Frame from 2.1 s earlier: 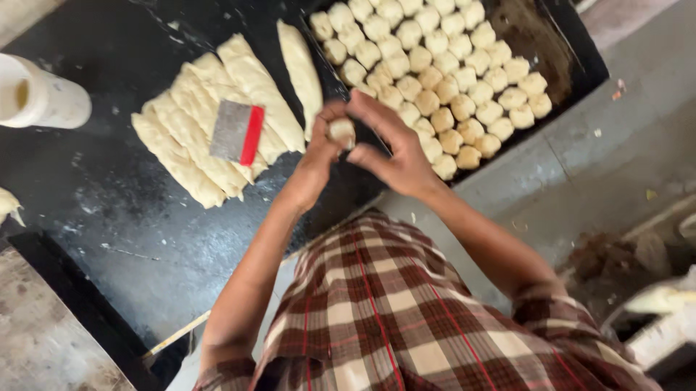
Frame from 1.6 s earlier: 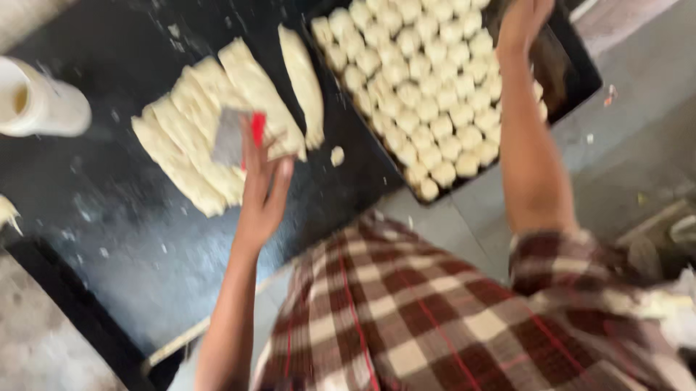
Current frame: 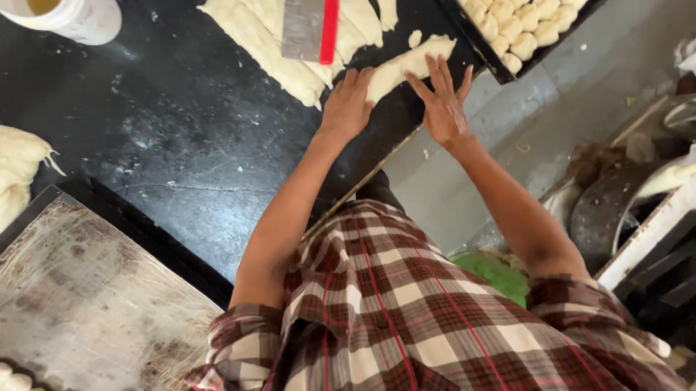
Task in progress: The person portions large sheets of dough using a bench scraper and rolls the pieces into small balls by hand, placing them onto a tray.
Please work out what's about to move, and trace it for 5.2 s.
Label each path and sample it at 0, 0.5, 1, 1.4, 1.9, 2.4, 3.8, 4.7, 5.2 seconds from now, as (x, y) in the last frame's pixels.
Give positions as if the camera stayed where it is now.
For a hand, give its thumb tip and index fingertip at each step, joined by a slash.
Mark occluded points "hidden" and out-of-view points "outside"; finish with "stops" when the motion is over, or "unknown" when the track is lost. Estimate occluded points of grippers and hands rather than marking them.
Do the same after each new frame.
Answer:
bench scraper with red handle: (310, 28) (310, 28) (306, 19) (308, 90) (376, 62) (401, 72) (314, 13) stops
long dough strip: (405, 67) (392, 80) (360, 96) (368, 87) hidden hidden hidden hidden hidden
small dough piece: hidden hidden hidden (304, 136) (297, 131) (276, 115) (329, 119) (402, 71) outside
left hand: (369, 110)/(367, 77) (330, 146)/(315, 116) (312, 156)/(300, 127) (301, 145)/(294, 134) (298, 149)/(291, 137) (280, 126)/(268, 117) (330, 128)/(326, 109) (396, 86)/(409, 53) (480, 49)/outside
right hand: (430, 103)/(405, 78) (372, 130)/(342, 121) (318, 33)/(319, 19) (310, 81)/(317, 50) (375, 69)/(391, 45) (402, 60)/(419, 34) (343, 123)/(338, 103) (409, 87)/(408, 59) outside

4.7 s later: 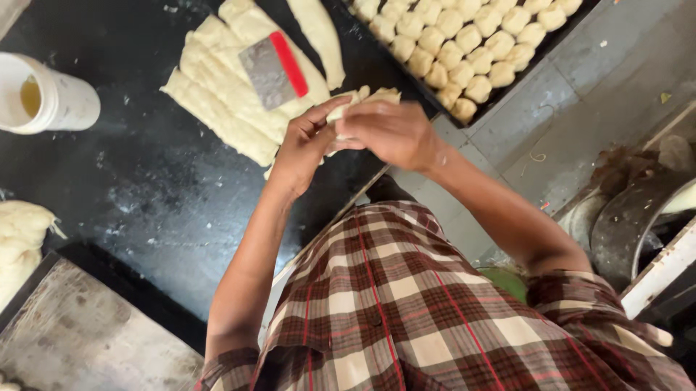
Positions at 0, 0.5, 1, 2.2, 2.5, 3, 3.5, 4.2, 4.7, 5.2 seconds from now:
small dough piece: (339, 117) (450, 7) hidden hidden hidden hidden hidden hidden hidden hidden
small dough piece: (274, 171) (274, 171) (273, 153) (244, 161) (265, 157) (233, 142) (292, 120) hidden hidden hidden
small dough piece: (295, 148) (295, 148) (295, 148) (295, 148) (295, 148) (295, 148) (295, 148) (295, 148) (270, 167) (226, 175)
left hand: (337, 130)/(346, 99) (398, 97)/(338, 23) (281, 160)/(261, 150) (251, 171)/(251, 147) (272, 171)/(272, 144) (255, 149)/(242, 129) (293, 122)/(285, 107) (360, 51)/(334, 16) (277, 184)/(276, 167) (215, 176)/(201, 162)
right hand: (348, 132)/(341, 107) (443, 28)/outside outside (274, 186)/(264, 167) (287, 151)/(279, 131) (293, 153)/(287, 129) (315, 127)/(301, 117) (393, 90)/(382, 62) outside (247, 157)/(237, 157)

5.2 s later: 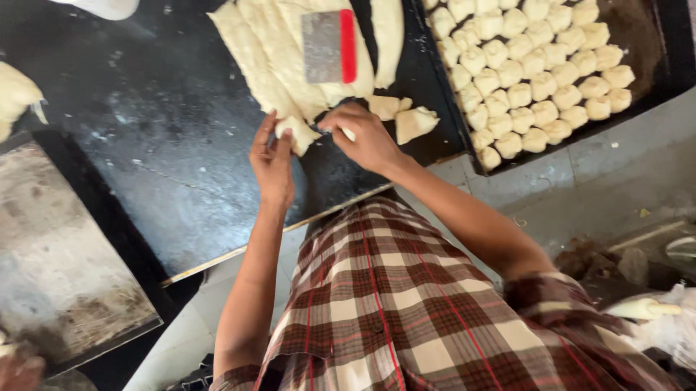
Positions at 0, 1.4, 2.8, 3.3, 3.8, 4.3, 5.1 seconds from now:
small dough piece: (296, 135) (384, 152) hidden hidden hidden hidden hidden
small dough piece: (409, 134) (409, 134) (409, 134) (356, 152) (328, 140) (325, 145) (377, 120)
left hand: (287, 131)/(276, 112) (376, 147)/(391, 127) (407, 103)/(404, 82) (346, 152)/(350, 111) (325, 152)/(327, 121) (326, 146)/(329, 131) (365, 129)/(371, 100)
right hand: (328, 127)/(320, 123) (384, 160)/(385, 150) (591, 30)/(601, 20) (365, 122)/(358, 109) (337, 147)/(327, 133) (334, 158)/(331, 149) (378, 154)/(378, 138)

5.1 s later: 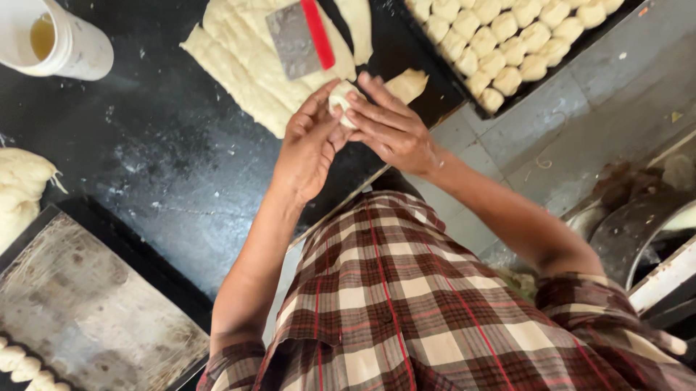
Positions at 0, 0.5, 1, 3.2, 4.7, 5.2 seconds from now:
small dough piece: (345, 102) (411, 103) hidden hidden hidden hidden
small dough piece: (374, 103) (374, 103) (374, 103) (270, 155) (285, 148) (285, 130)
tapered dough strip: (357, 24) (357, 24) (357, 24) (361, 30) (337, 40) (337, 40)
left hand: (337, 115)/(335, 84) (395, 104)/(399, 66) (374, 87)/(374, 52) (260, 159)/(257, 151) (284, 157)/(271, 139) (269, 139)/(276, 116)
right hand: (355, 137)/(349, 121) (403, 127)/(404, 85) outside (352, 34)/(358, 22) (285, 148)/(272, 132) (290, 159)/(277, 150)

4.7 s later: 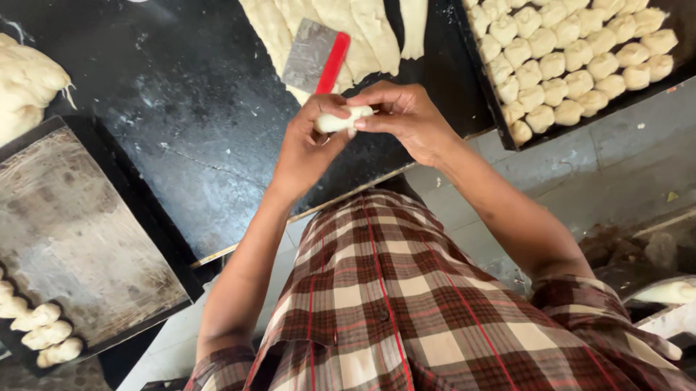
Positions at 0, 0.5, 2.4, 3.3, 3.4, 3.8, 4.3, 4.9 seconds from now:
small dough piece: (344, 118) (348, 101) hidden hidden hidden hidden hidden hidden
small dough piece: (366, 129) (366, 129) (366, 129) (313, 133) (303, 135) (284, 134) (313, 130) (351, 83)
left hand: (351, 127)/(346, 104) (340, 104)/(350, 83) (376, 107)/(373, 96) (323, 139)/(322, 109) (309, 142)/(302, 106) (294, 134)/(299, 110) (317, 133)/(312, 117) (341, 98)/(346, 84)
right hand: (357, 118)/(348, 98) (356, 130)/(351, 117) outside (335, 128)/(342, 95) (333, 114)/(342, 92) (307, 163)/(305, 139) (330, 146)/(331, 135) (365, 130)/(364, 112)

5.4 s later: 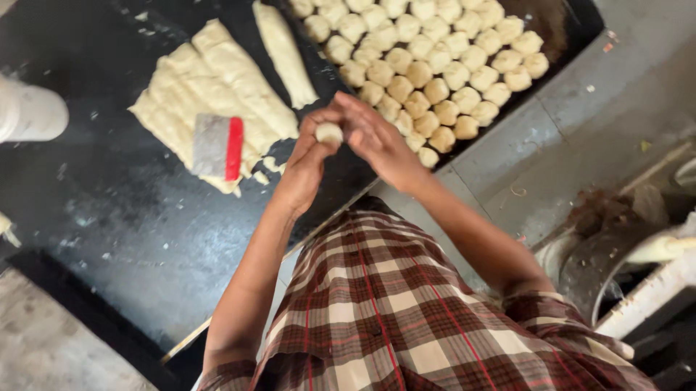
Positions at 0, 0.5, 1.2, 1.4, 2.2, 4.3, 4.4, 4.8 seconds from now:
small dough piece: hidden hidden (207, 189) (235, 187) (265, 176) hidden hidden hidden
long dough strip: (246, 78) (246, 78) (246, 78) (246, 78) (246, 78) hidden (226, 80) (239, 194)
left hand: (337, 135)/(336, 105) (331, 179)/(323, 148) (178, 206)/(188, 194) (219, 217)/(214, 195) (255, 187)/(243, 181) (233, 182)/(216, 161) (221, 193)/(211, 172) (226, 202)/(246, 185)
right hand: (340, 153)/(340, 106) (537, 13)/outside (232, 196)/(220, 192) (222, 207)/(208, 183) (270, 222)/(265, 210) unknown

